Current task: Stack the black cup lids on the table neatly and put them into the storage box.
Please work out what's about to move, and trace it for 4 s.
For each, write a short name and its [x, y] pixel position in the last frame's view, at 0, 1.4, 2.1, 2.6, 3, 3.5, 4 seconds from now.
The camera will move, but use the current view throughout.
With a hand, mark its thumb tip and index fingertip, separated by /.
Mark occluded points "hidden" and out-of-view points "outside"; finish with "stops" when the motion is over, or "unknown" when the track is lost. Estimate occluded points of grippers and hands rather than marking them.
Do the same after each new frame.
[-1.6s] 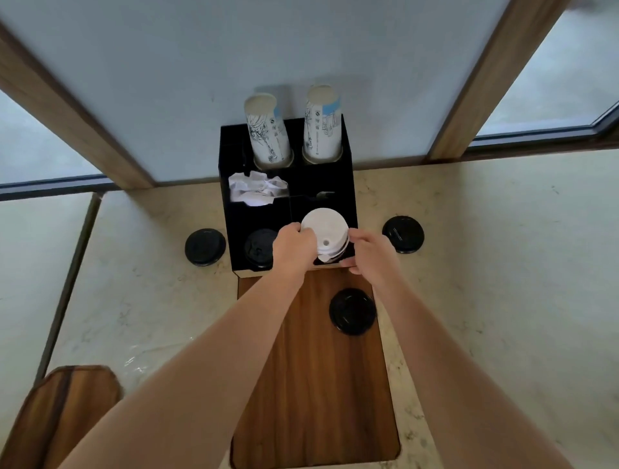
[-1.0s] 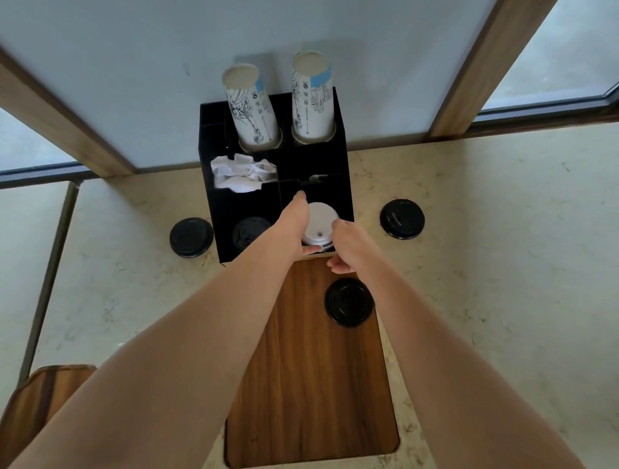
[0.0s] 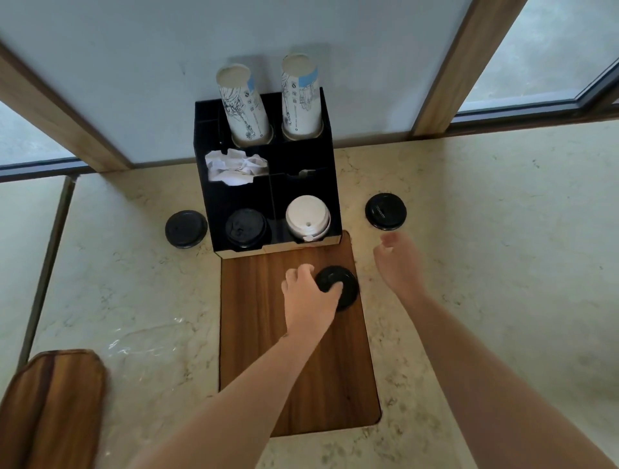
black cup lid: [338, 287] [291, 322] [307, 355] [291, 341] [294, 344] [253, 358] [139, 329]
black cup lid: [385, 211] [323, 319] [364, 350] [325, 346] [316, 347] [256, 356] [134, 324]
left hand: [338, 283]/[314, 267] [323, 353]/[301, 298] [289, 365]/[287, 330] [311, 369]/[301, 344] [313, 386]/[313, 353] [252, 336]/[266, 315] [136, 321]/[139, 308]
right hand: [380, 247]/[384, 235] [303, 342]/[328, 291] [371, 333]/[349, 326] [296, 349]/[328, 321] [285, 351]/[319, 306] [227, 397]/[262, 300] [184, 250]/[194, 231]

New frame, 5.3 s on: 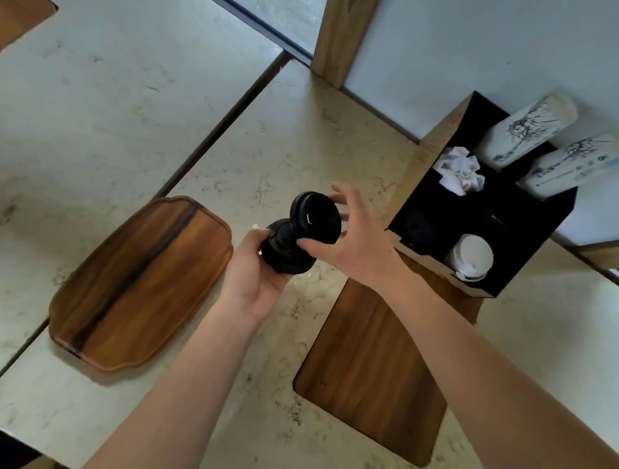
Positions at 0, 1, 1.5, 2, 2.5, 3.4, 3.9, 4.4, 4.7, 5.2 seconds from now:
black cup lid: [285, 251] [334, 266] [346, 269] [360, 274] [360, 272] [385, 269] hidden hidden hidden hidden
black cup lid: [285, 246] [338, 263] [350, 266] [365, 271] [362, 270] [391, 268] hidden hidden hidden hidden
black cup lid: [316, 219] [344, 259] [359, 263] [374, 266] [383, 256] [410, 272] [414, 279] [410, 286] [414, 291] [415, 300]
left hand: [272, 234]/[292, 231] [316, 240]/[330, 248] [338, 252]/[354, 252] [361, 263]/[364, 258] [367, 256]/[371, 246] [372, 263]/[391, 241] [366, 264]/[389, 245] [374, 267]/[394, 253] [375, 267]/[401, 256] [396, 282]/[404, 264]
right hand: [299, 242]/[329, 184] [336, 269]/[339, 233] [356, 275]/[355, 237] [373, 264]/[367, 243] [386, 257]/[379, 244] [393, 275]/[422, 234] [377, 291]/[426, 246] [371, 301]/[417, 234] [377, 313]/[408, 232] [372, 312]/[399, 238]

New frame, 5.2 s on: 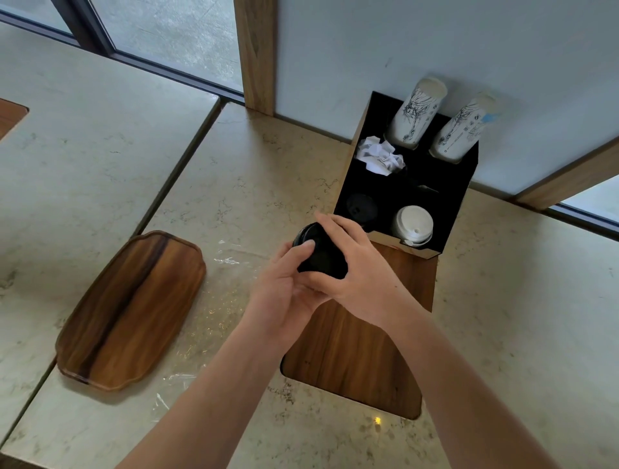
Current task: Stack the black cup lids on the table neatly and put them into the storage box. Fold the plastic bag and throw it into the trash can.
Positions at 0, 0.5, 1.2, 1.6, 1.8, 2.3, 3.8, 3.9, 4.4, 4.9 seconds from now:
black cup lid: [321, 250] [356, 239] [375, 206] [372, 199] [368, 203] [363, 207] stops
clear plastic bag: [208, 322] [208, 322] [208, 322] [208, 322] [208, 322] [208, 322] [208, 322] [243, 311] [249, 334] [305, 313]
left hand: [315, 245]/[325, 233] [340, 241]/[341, 238] [362, 202]/[353, 187] [353, 199]/[362, 174] [351, 212]/[355, 185] [346, 218]/[349, 185] [195, 395]/[182, 406] [206, 390]/[196, 395] [217, 396]/[206, 397] [286, 407]/[281, 354]
right hand: [299, 271]/[312, 213] [381, 247]/[373, 231] [397, 220]/[403, 198] [382, 216]/[383, 182] [381, 219]/[383, 184] [377, 225]/[377, 190] [263, 391]/[263, 376] [265, 391]/[266, 385] [288, 381]/[312, 349] [326, 383]/[329, 383]

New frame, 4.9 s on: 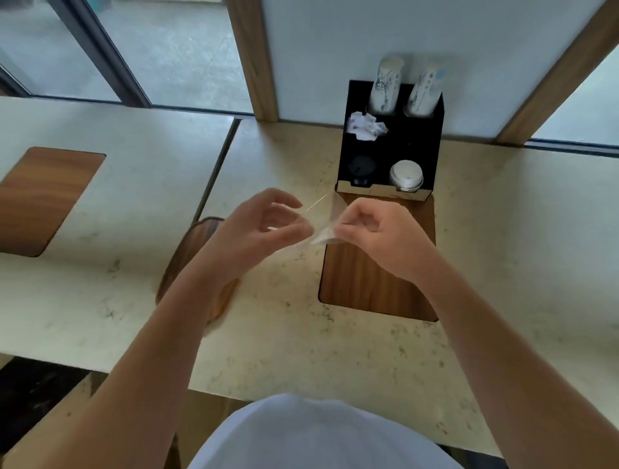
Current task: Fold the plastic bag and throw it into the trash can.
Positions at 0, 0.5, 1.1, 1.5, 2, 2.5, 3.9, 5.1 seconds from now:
clear plastic bag: [321, 222] [362, 277] [373, 282] [369, 289] [359, 296] [354, 309] [352, 311] [350, 313]
left hand: [310, 226]/[304, 211] [336, 251]/[339, 253] [342, 245]/[348, 251] [329, 240]/[334, 247] [343, 250]/[342, 252] [340, 250]/[338, 251] [339, 246]/[340, 247] [341, 253]/[342, 252]
right hand: [334, 228]/[336, 230] [381, 283]/[382, 284] [416, 247]/[406, 250] [414, 248]/[406, 252] [405, 240]/[400, 246] [389, 239]/[386, 243] [382, 254]/[381, 253] [377, 263]/[380, 257]

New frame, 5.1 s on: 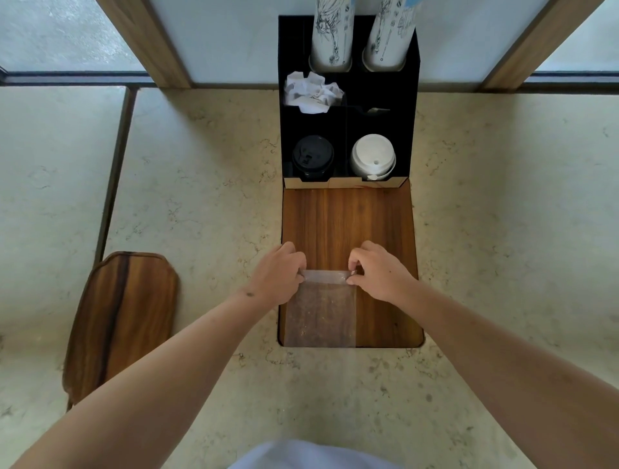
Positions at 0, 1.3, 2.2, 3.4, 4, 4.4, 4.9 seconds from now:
clear plastic bag: [321, 334] [316, 342] [316, 353] [313, 359] [317, 364] [321, 359] [323, 358]
left hand: [300, 272]/[301, 270] [299, 284]/[305, 267] [300, 310]/[294, 306] [293, 319]/[291, 314] [293, 307]/[292, 317] [289, 330]/[295, 323] [301, 316]/[304, 312]
right hand: [346, 278]/[350, 272] [341, 292]/[340, 287] [347, 307]/[349, 308] [339, 324]/[340, 324] [351, 317]/[350, 324] [350, 318]/[344, 316] [350, 319]/[349, 318]

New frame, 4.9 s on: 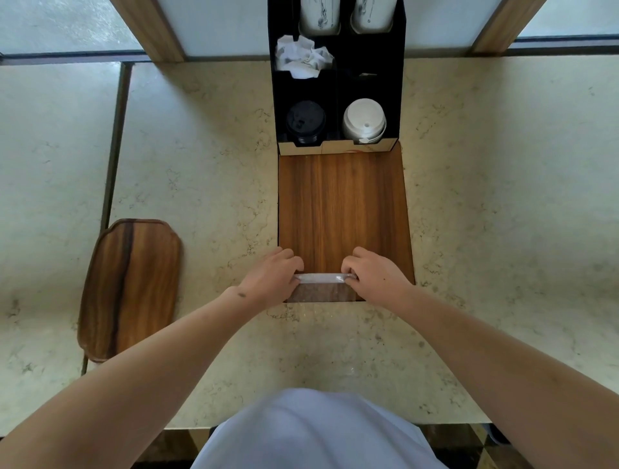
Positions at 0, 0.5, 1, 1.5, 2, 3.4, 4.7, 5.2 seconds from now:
clear plastic bag: [321, 311] [321, 322] [321, 326] [322, 331] [322, 329] [320, 338] [316, 349] [318, 357]
left hand: [299, 274]/[302, 270] [284, 295]/[295, 292] [292, 289]/[293, 291] [287, 300]/[287, 309] [295, 302]/[293, 305] [289, 314]/[291, 313] [285, 331]/[290, 329] [289, 354]/[281, 359]
right hand: [346, 275]/[345, 274] [347, 289]/[344, 289] [342, 292]/[344, 289] [348, 296]/[348, 300] [347, 299]/[351, 306] [344, 315]/[344, 307] [342, 334]/[342, 333] [342, 354]/[342, 349]

